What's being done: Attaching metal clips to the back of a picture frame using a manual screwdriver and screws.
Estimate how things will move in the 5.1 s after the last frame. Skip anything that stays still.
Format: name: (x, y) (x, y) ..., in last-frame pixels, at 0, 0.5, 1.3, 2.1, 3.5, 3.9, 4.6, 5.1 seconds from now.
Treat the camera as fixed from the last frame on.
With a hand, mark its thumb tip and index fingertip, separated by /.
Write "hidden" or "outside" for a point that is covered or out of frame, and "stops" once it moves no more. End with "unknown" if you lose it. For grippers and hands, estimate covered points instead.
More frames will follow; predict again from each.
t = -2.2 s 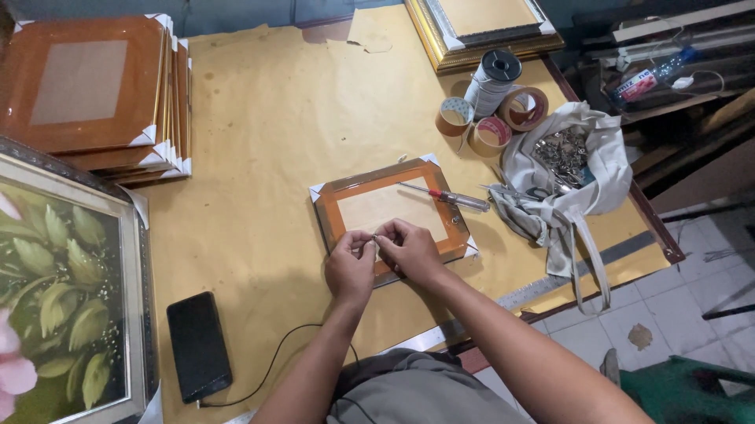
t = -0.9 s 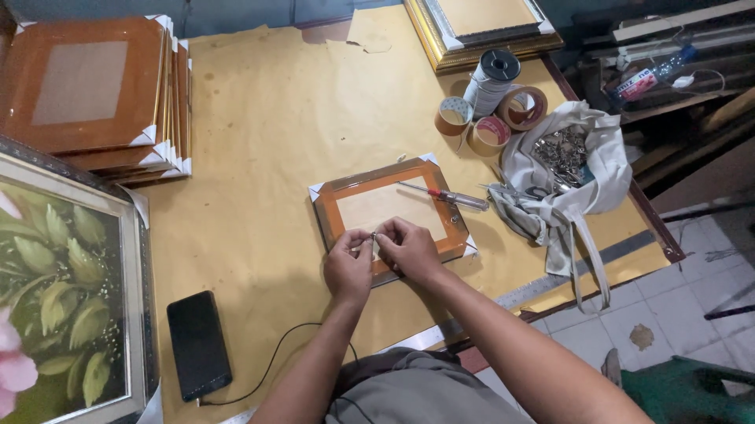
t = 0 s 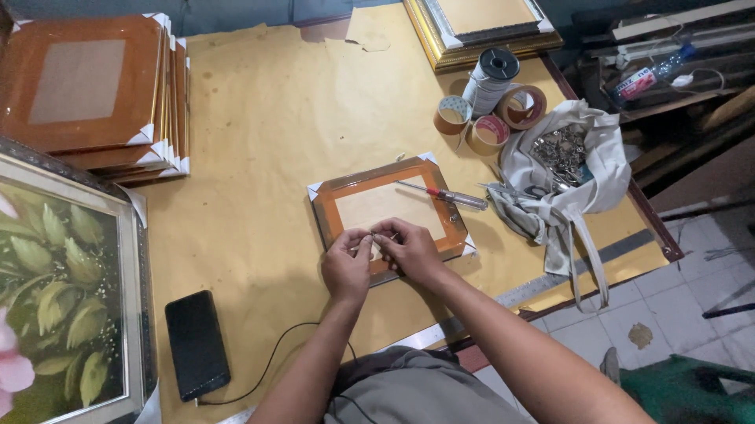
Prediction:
screwdriver with clear and red handle: (444, 193) (444, 193) (444, 193) (445, 195) (387, 292) (395, 275) (392, 275) (388, 276)
small metal clip with screw: (372, 234) (374, 236) (374, 237) (331, 238) (342, 251) (347, 254) stops
left hand: (366, 240)/(367, 234) (370, 244)/(371, 237) (369, 243)/(369, 236) (331, 245)/(328, 240) (339, 259)/(340, 251) stops
right hand: (375, 239)/(373, 232) (379, 235)/(377, 240) (380, 234)/(375, 242) (447, 202)/(447, 179) (404, 311)/(403, 301) (418, 283)/(415, 263) (416, 282)/(412, 261) (415, 289)/(402, 264)

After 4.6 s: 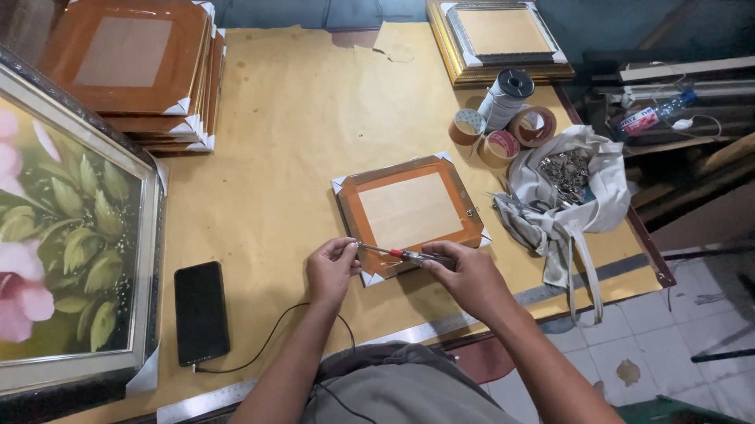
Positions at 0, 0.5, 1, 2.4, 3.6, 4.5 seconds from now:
screwdriver with clear and red handle: (406, 254) (402, 254) (397, 236) (384, 230) (381, 223) (381, 223)
right hand: (427, 265)/(423, 248) (425, 272)/(414, 248) (415, 244)/(403, 225) (393, 231)/(386, 226) (392, 226)/(377, 222) (386, 225)/(375, 224)

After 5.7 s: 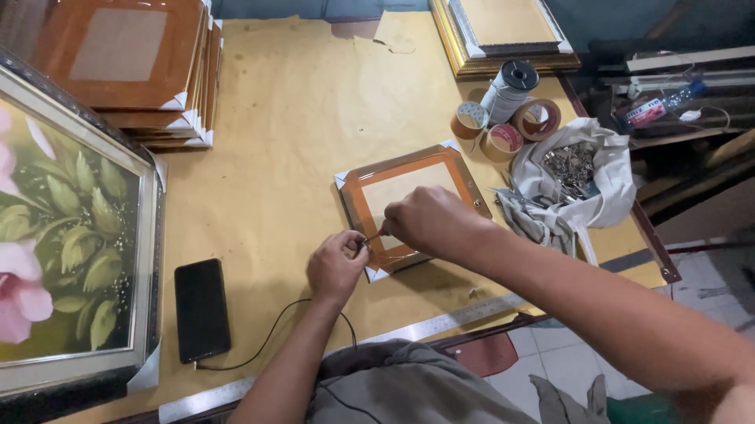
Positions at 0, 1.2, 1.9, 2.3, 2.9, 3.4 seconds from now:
right hand: (396, 224)/(398, 225) (399, 227)/(391, 232) (388, 226)/(393, 229) (407, 232)/(386, 216) (402, 236)/(392, 205) (395, 225)/(399, 231)

